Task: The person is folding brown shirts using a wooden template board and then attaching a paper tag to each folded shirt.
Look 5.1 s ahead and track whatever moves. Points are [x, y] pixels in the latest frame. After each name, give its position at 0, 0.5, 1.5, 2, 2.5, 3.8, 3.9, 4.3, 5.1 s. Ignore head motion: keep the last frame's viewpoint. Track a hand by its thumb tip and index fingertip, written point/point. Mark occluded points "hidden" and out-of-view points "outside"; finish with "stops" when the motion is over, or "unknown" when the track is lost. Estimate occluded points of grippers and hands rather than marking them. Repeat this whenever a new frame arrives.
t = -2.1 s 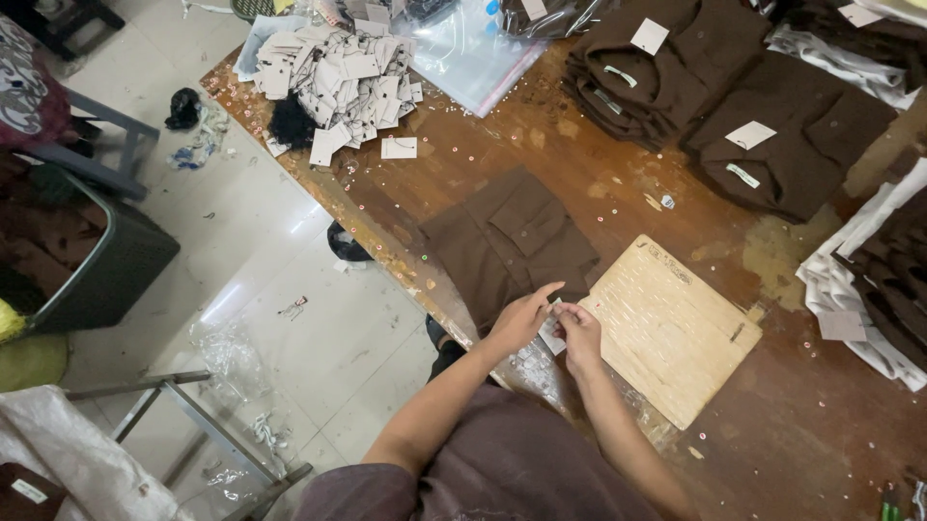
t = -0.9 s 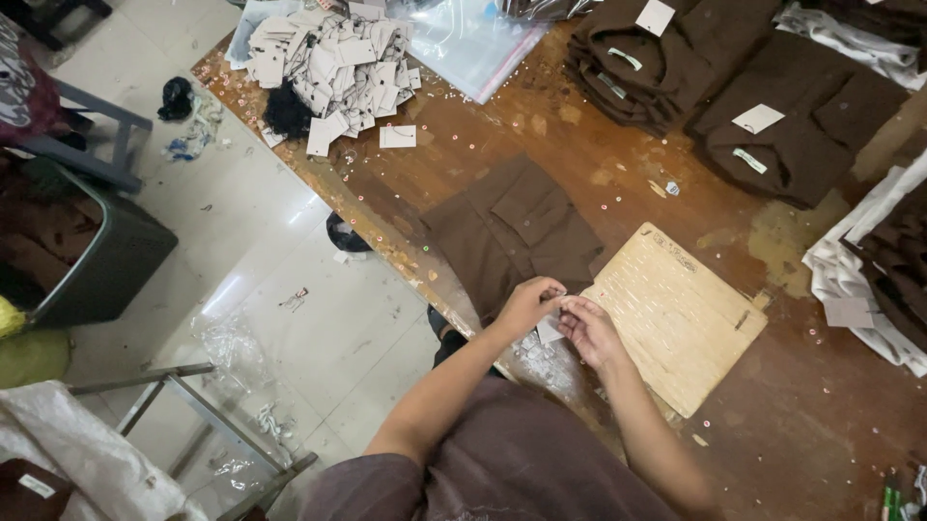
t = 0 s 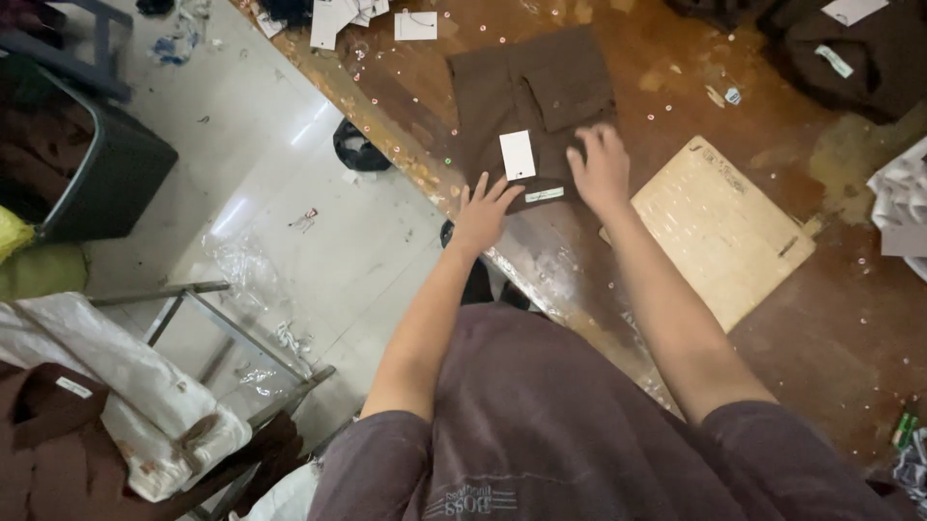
folded brown shirt: [532, 116] [546, 131] [600, 159] [834, 194] outside outside outside hidden hidden
white paper tag: [517, 155] [517, 155] [574, 156] [809, 187] outside outside outside hidden hidden
brown long-sleeved shirt: [58, 456] [58, 456] [58, 456] [58, 456] [58, 456] [58, 456] [58, 456] [58, 456] outside
left hand: [500, 218]/[520, 190] [502, 186]/[495, 177] [563, 168]/[563, 136] [800, 199]/[807, 134] outside [585, 332]/[621, 324] [573, 328]/[610, 327] [459, 432]/[471, 453] outside
right hand: [572, 150]/[579, 134] [549, 204]/[573, 176] [634, 188]/[651, 194] [898, 232]/[922, 238] outside [610, 336]/[625, 329] [576, 356]/[594, 352] [404, 490]/[405, 492] outside

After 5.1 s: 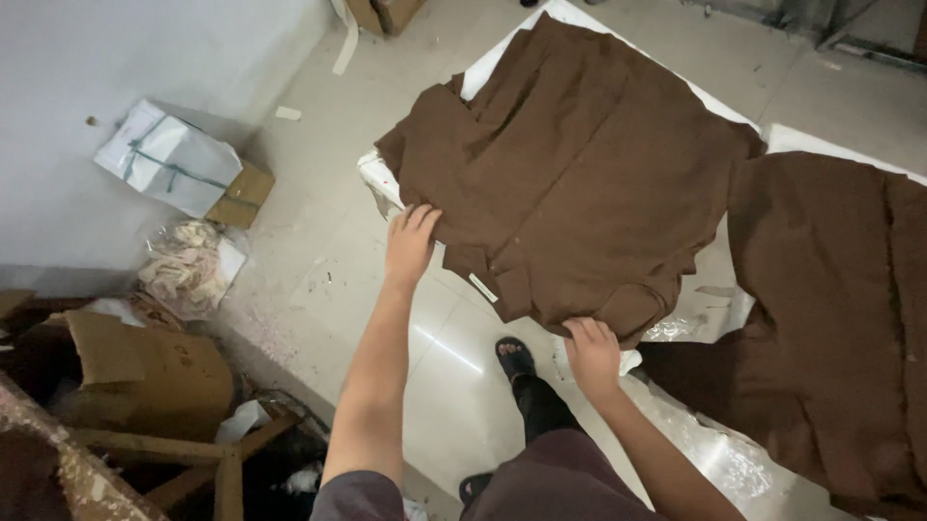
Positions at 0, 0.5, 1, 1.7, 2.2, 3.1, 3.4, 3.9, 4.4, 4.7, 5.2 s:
brown long-sleeved shirt: [572, 181] [553, 254] outside outside outside outside outside outside outside stops
left hand: [430, 239]/[438, 210] [365, 268]/[366, 271] outside outside outside outside outside outside outside outside outside
right hand: [568, 334]/[568, 323] [543, 426]/[535, 419] outside outside outside outside outside outside [160, 489]/[151, 493] outside outside

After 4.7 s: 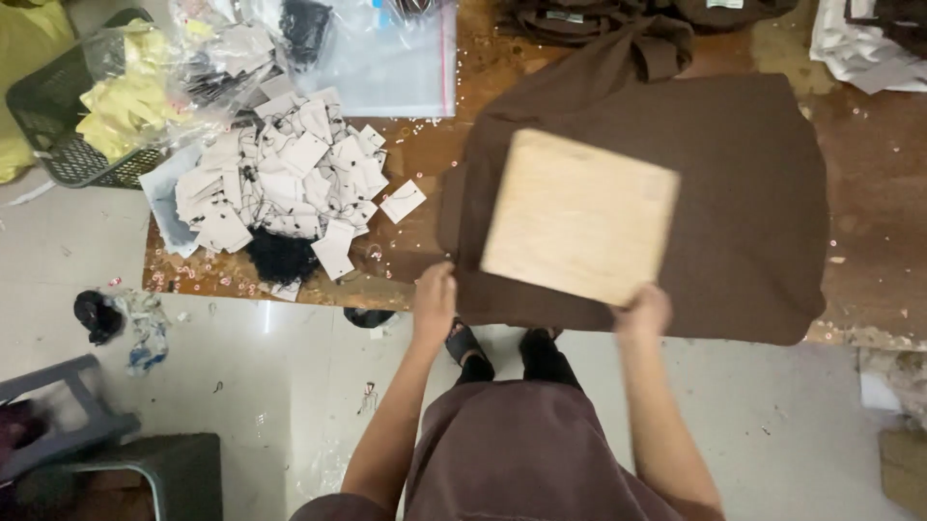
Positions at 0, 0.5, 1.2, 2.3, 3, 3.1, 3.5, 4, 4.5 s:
brown long-sleeved shirt: [652, 203] [652, 203] [645, 221] [667, 201] [677, 191] [686, 185] [707, 186] [686, 180] [689, 170]
wooden template board: [582, 217] [501, 212] [495, 188] stops
left hand: [447, 278]/[448, 261] [435, 269]/[422, 257] [493, 331]/[472, 311] [493, 316]/[460, 301] [513, 264]/[495, 259] [520, 250]/[499, 246] [543, 256]/[537, 239] [508, 239]/[505, 214] [528, 229]/[523, 208]
right hand: [640, 286]/[647, 280] [552, 280]/[579, 263] [688, 331]/[659, 322] [707, 306]/[726, 299] [545, 315]/[569, 283] [564, 299]/[577, 279] [682, 70]/[686, 78] [743, 204]/[744, 210] [775, 165]/[767, 156]

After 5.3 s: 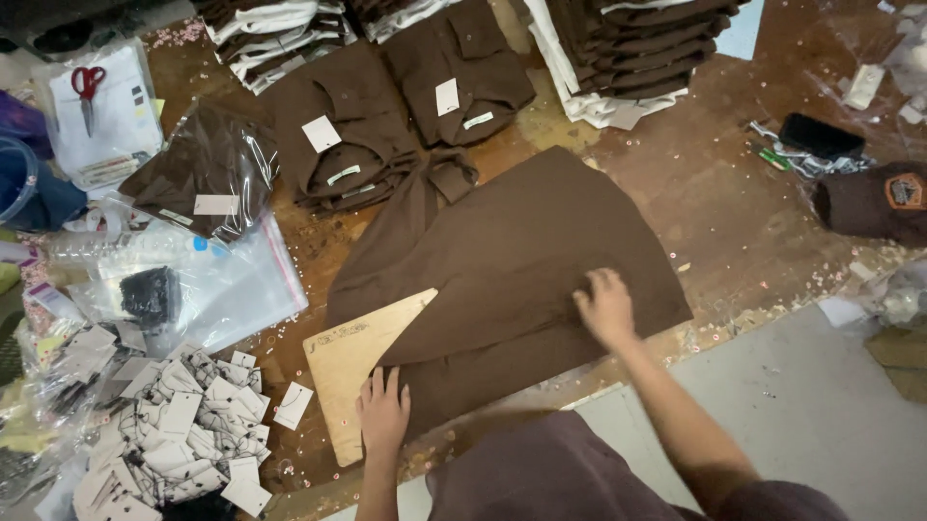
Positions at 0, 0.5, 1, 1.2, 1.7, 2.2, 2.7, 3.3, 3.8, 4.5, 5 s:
brown long-sleeved shirt: [507, 282] [504, 281] [498, 275] [500, 277] [509, 315] [508, 317] [504, 315] [502, 325] [502, 329] [507, 326] [513, 320]
left hand: [404, 387]/[393, 368] [413, 362]/[400, 348] [371, 255]/[339, 241] [375, 261]/[360, 260] [393, 356]/[379, 368] [395, 369]/[385, 363] [395, 372]/[387, 366] [378, 384]/[387, 387] [408, 365]/[404, 357] [441, 381]/[440, 369] [383, 358]/[397, 361]
right hand: [575, 296]/[584, 278] [540, 301]/[546, 284] [530, 177]/[518, 154] [529, 176]/[524, 164] [609, 284]/[607, 275] [604, 272]/[603, 266] [393, 258]/[423, 255] [443, 467]/[425, 399] [425, 468]/[416, 456] [449, 476]/[426, 469] [373, 302]/[388, 246]

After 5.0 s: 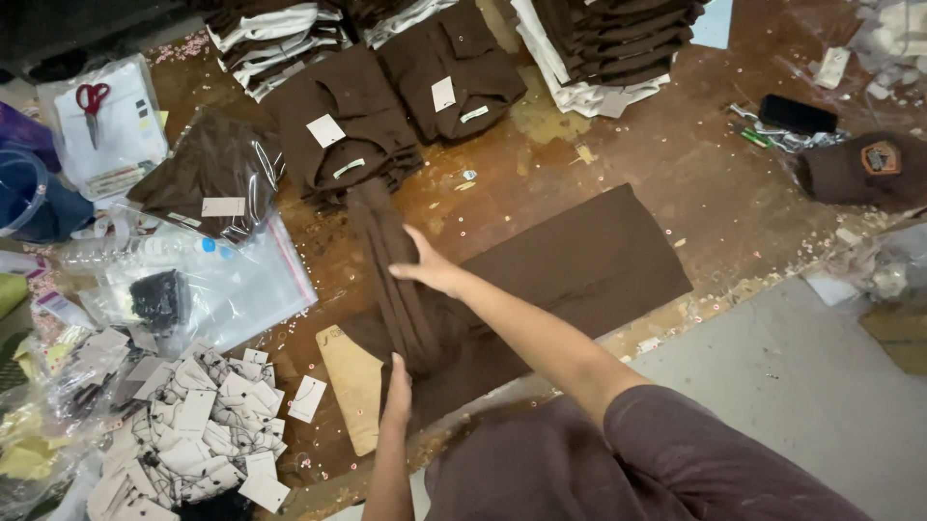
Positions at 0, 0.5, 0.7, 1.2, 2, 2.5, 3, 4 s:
left hand: [397, 345]/[408, 351] [403, 350]/[409, 340] [401, 353]/[410, 348] [409, 373]/[403, 366] [424, 387]/[416, 370] [486, 353]/[463, 332] [487, 330]/[470, 321] [666, 274]/[638, 253]
right hand: [386, 286]/[397, 233] [421, 323]/[416, 289] [426, 334]/[413, 308] [472, 329]/[464, 319] [480, 341]/[471, 337] [492, 319]/[492, 310] [596, 234]/[591, 214] [625, 209]/[613, 189]

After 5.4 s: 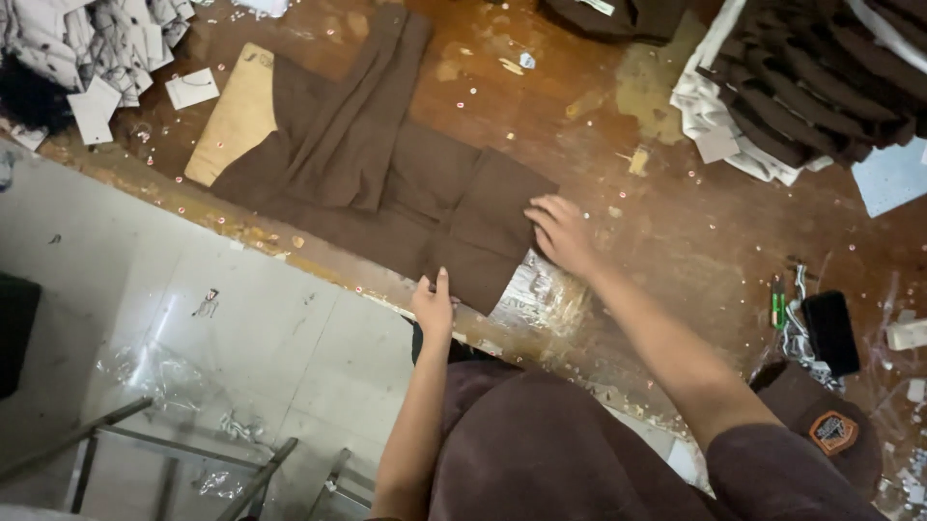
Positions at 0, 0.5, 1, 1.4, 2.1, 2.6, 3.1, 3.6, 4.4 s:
brown long-sleeved shirt: [384, 181] [354, 164] [287, 145] [292, 126] [353, 145] [377, 144] [368, 137] [306, 110] [281, 84]
wooden template board: [236, 113] [236, 113] [236, 113] [248, 85] [394, 243] [451, 220] [560, 204] [551, 206] [551, 206]
left hand: [440, 271]/[443, 285] [436, 273]/[429, 265] [216, 189]/[219, 201] [210, 159]/[204, 168] [320, 232]/[309, 220] [353, 217]/[342, 218] [336, 208]/[334, 217] [233, 156]/[232, 156] outside
right hand: [534, 229]/[521, 215] [448, 200]/[441, 201] [236, 74]/[234, 60] [330, 81]/[345, 62] [378, 180]/[376, 173] [452, 238]/[450, 243] [578, 239]/[611, 240] [287, 164]/[305, 132] [263, 133]/[291, 104]

